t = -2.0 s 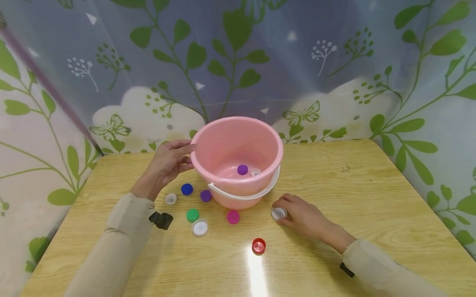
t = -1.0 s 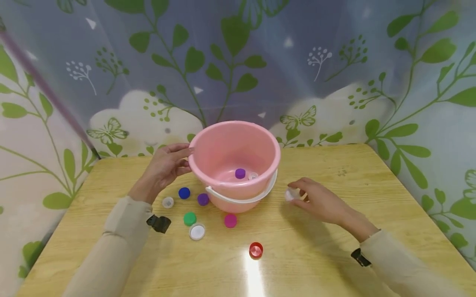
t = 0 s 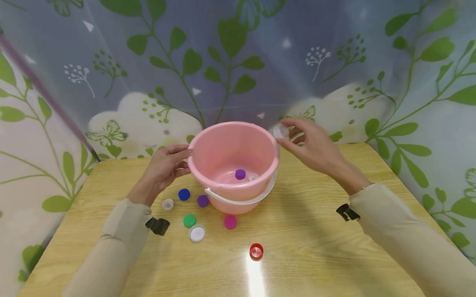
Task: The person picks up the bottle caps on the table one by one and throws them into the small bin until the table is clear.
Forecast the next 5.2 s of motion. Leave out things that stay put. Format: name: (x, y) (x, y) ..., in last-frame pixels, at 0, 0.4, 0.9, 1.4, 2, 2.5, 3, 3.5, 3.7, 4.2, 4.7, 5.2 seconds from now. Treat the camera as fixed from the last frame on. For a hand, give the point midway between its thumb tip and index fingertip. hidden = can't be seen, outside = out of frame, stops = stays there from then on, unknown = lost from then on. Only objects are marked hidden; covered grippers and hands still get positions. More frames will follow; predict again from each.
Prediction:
wide white bottle cap: (280, 132) (262, 127) (241, 131) (236, 139) (236, 144) (237, 145) (237, 146) (236, 149) (231, 182) stops
right hand: (277, 134) (260, 129) (239, 132) (232, 138) (232, 146) (234, 148) (234, 148) (233, 150) (234, 151) (237, 140) (250, 127) (254, 166)

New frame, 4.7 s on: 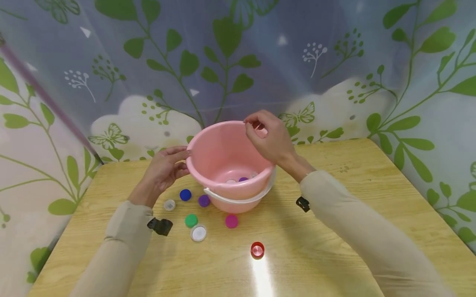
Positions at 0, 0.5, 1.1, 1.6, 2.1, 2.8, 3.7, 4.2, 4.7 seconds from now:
red bottle cap: (257, 249) (257, 249) (257, 249) (257, 249) (256, 250) (256, 248) (256, 196) (247, 145) (236, 139)
right hand: (247, 127) (251, 166) (254, 222) (253, 247) (254, 250) (254, 247) (253, 197) (246, 149) (234, 143)

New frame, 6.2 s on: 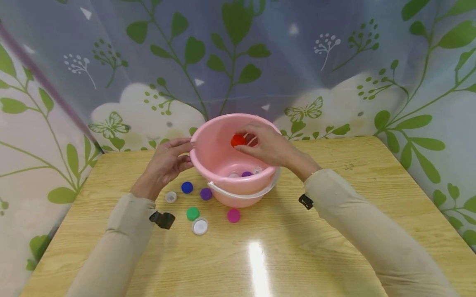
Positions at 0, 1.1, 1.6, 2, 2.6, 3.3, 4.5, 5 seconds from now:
left hand: (198, 142) (198, 142) (198, 143) (198, 142) (198, 142) (198, 142) (182, 160) (177, 185)
right hand: (235, 145) (268, 116) (275, 124) (272, 132) stops

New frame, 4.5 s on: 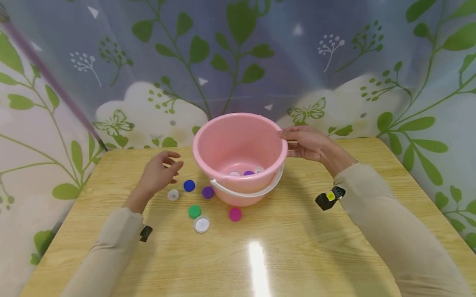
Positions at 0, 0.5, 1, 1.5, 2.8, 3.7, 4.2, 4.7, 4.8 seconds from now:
small white bottle cap: (173, 195) (173, 195) (176, 193) (176, 194) (176, 193) (167, 141) (206, 128) (242, 139) (242, 142)
left hand: (185, 158) (180, 183) (182, 191) (179, 193) (180, 191) (179, 139) (214, 128) (245, 139) (246, 142)

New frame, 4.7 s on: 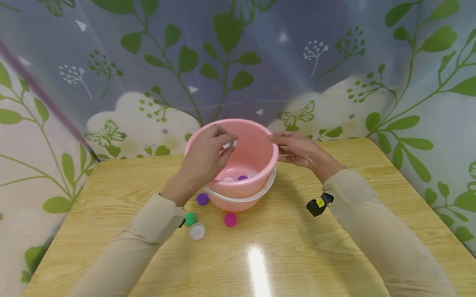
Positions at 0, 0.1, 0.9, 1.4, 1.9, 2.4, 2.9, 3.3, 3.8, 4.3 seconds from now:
small white bottle cap: (230, 144) (230, 148) (230, 154) hidden hidden hidden hidden hidden hidden hidden
left hand: (236, 144) (237, 147) (238, 154) (236, 153) (233, 149) (217, 137) (178, 164) (189, 185) (190, 189) (189, 193)

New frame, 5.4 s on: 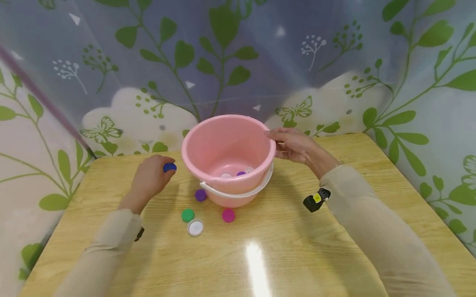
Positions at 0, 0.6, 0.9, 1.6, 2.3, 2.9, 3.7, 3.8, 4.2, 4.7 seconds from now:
blue bottle cap: (170, 167) (174, 133) (199, 134) (223, 142) (224, 150) (224, 150) hidden hidden hidden hidden
left hand: (178, 165) (184, 133) (206, 135) (231, 143) (232, 150) (232, 150) (223, 138) (221, 136) (205, 134) (176, 156)

